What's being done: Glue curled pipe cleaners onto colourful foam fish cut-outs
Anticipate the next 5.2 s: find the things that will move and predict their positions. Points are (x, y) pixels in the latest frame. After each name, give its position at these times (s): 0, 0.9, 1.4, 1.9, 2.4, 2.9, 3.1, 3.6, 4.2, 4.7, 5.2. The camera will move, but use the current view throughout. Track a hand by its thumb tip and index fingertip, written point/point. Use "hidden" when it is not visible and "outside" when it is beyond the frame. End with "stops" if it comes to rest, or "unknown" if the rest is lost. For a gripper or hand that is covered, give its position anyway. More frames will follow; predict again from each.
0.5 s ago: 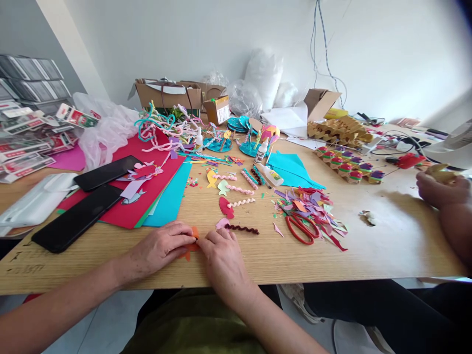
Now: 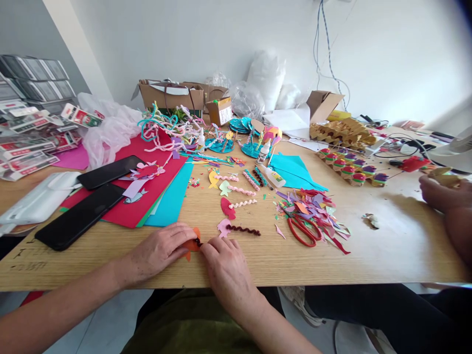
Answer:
orange foam fish with dark brown pipe cleaner: (194, 243) (189, 240) (194, 217) (193, 193) (196, 191) (198, 189) (199, 190) (194, 190) (202, 188) (210, 186) (210, 186)
left hand: (188, 243)/(198, 239) (180, 236)/(193, 231) (175, 220)/(186, 215) (177, 194)/(193, 195) (188, 190)/(200, 196) (190, 192)/(200, 199) (191, 192)/(200, 199) (185, 185)/(195, 187) (206, 201)/(220, 206) (224, 210)/(235, 212) (228, 201)/(240, 209)
right hand: (206, 254)/(203, 258) (211, 259)/(204, 260) (214, 232)/(206, 233) (209, 202)/(203, 202) (212, 195)/(206, 198) (200, 203)/(201, 197) (199, 204)/(200, 197) (204, 194)/(199, 195) (248, 202)/(243, 200) (245, 203)/(244, 207) (250, 202)/(249, 206)

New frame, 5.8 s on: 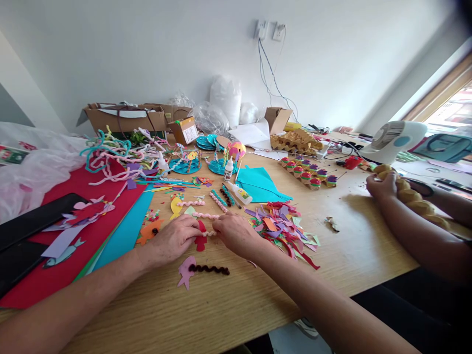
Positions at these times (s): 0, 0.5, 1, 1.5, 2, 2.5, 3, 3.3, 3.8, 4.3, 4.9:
left hand: (197, 234)/(208, 240) (184, 238)/(197, 243) (169, 231)/(185, 235) (163, 214)/(178, 218) (167, 212)/(181, 213) (170, 218)/(184, 220) (161, 213)/(177, 213) (160, 224)/(178, 224) (160, 237)/(179, 237) (178, 245)/(190, 251) (189, 225)/(191, 214)
right hand: (218, 231)/(218, 234) (221, 226)/(217, 228) (220, 217)/(219, 220) (204, 204)/(203, 203) (204, 199)/(202, 200) (206, 216)/(212, 216) (211, 221)/(211, 219) (219, 230)/(221, 231) (222, 218)/(222, 220) (219, 232)/(217, 230) (222, 224)/(218, 223)

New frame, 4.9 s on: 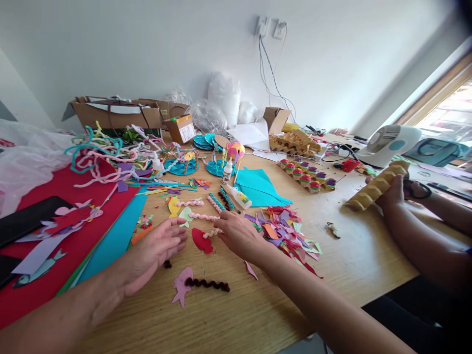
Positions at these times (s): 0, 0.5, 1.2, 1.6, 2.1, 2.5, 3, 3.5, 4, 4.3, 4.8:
red foam fish with cream pipe cleaner: (204, 239) (204, 241) (204, 241) (202, 244) (202, 248) (198, 247) (197, 242) (200, 245) stops
left hand: (185, 235)/(187, 222) (193, 230)/(194, 214) (190, 231)/(191, 219) (196, 234)/(195, 220) (199, 239)/(199, 227) (193, 238)/(194, 224) (182, 236)/(183, 223) (187, 237)/(189, 222) (183, 237)/(196, 223) (189, 233)/(194, 231) (192, 237)/(197, 234)
right hand: (221, 231)/(216, 230) (223, 232)/(220, 234) (220, 236)/(217, 234) (217, 237)/(215, 242) (221, 242)/(220, 247) (215, 241)/(213, 245) (213, 236)/(209, 238) (215, 236)/(211, 237) (209, 238)/(205, 238) (211, 236)/(206, 234) (215, 233)/(209, 233)

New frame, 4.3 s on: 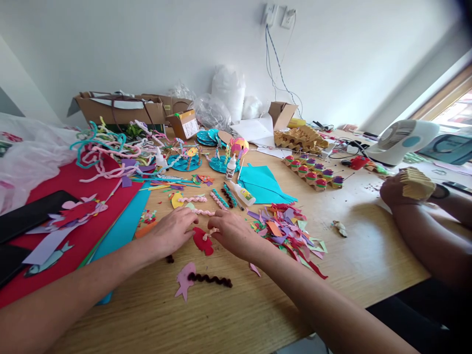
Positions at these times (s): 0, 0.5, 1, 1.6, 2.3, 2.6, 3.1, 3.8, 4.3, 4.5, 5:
red foam fish with cream pipe cleaner: (204, 240) (204, 239) (203, 237) (203, 238) (202, 240) (206, 238) (214, 232) stops
left hand: (192, 229)/(197, 227) (194, 232)/(200, 230) (197, 226)/(207, 228) (199, 225)/(210, 228) (195, 224)/(206, 226) (199, 220)/(211, 221) (212, 212)/(223, 218) (209, 229)/(220, 234) (203, 225)/(220, 234) (202, 226)/(220, 233) (198, 227)/(219, 231)
right hand: (214, 232)/(209, 230) (218, 229)/(212, 229) (218, 232)/(215, 235) (217, 234)/(214, 237) (217, 236)/(214, 239) (221, 233)/(219, 237) (226, 226)/(226, 230) (226, 226)/(223, 229) (221, 228)/(219, 230) stops

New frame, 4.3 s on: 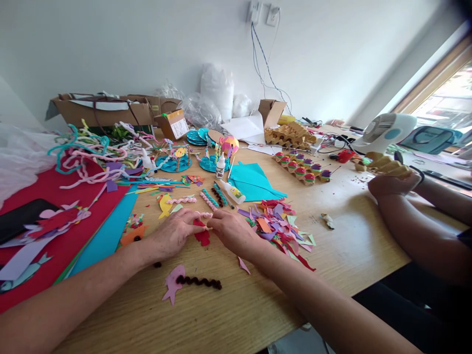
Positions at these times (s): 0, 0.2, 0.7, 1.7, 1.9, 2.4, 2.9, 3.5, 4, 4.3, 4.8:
pink foam fish with dark brown pipe cleaner: (178, 280) (178, 280) (178, 280) (178, 280) (178, 280) (178, 280) (176, 281) (174, 281) (174, 280) (179, 273) (163, 237)
left hand: (192, 227)/(209, 235) (191, 228)/(209, 233) (187, 228)/(208, 231) (172, 238)/(193, 240) (162, 244)/(183, 245) (157, 288)/(181, 277) (169, 289)/(186, 281) (157, 280)/(184, 278) (149, 278)/(166, 277) (134, 272)/(151, 267) (110, 260)/(131, 255)
right hand: (210, 228)/(209, 231) (210, 230)/(210, 234) (209, 231)/(208, 234) (210, 227)/(205, 229) (215, 226)/(204, 226) (203, 275)/(198, 282) (192, 291)/(188, 290) (191, 290)/(190, 290) (191, 290)/(189, 289) (200, 282)/(195, 284) (183, 241)/(177, 244)

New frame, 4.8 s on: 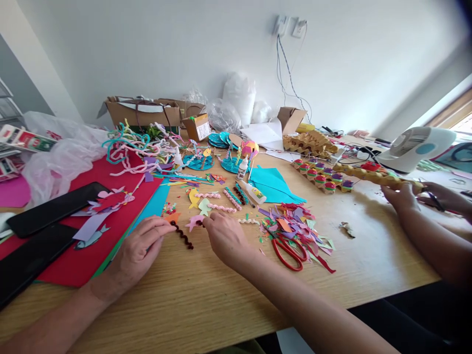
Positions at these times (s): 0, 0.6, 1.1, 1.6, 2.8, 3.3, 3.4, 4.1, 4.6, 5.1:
left hand: (162, 234)/(177, 231) (158, 230)/(171, 228) (155, 214)/(168, 209) (167, 213)/(178, 208) (163, 214)/(172, 209) (167, 224)/(181, 217) (166, 224)/(180, 216) (163, 217)/(178, 210) (167, 220)/(182, 212) (171, 227)/(187, 216)
right hand: (214, 229)/(207, 230) (221, 223)/(219, 229) (197, 300)/(206, 303) (170, 320)/(182, 308) (175, 313)/(175, 313) unknown

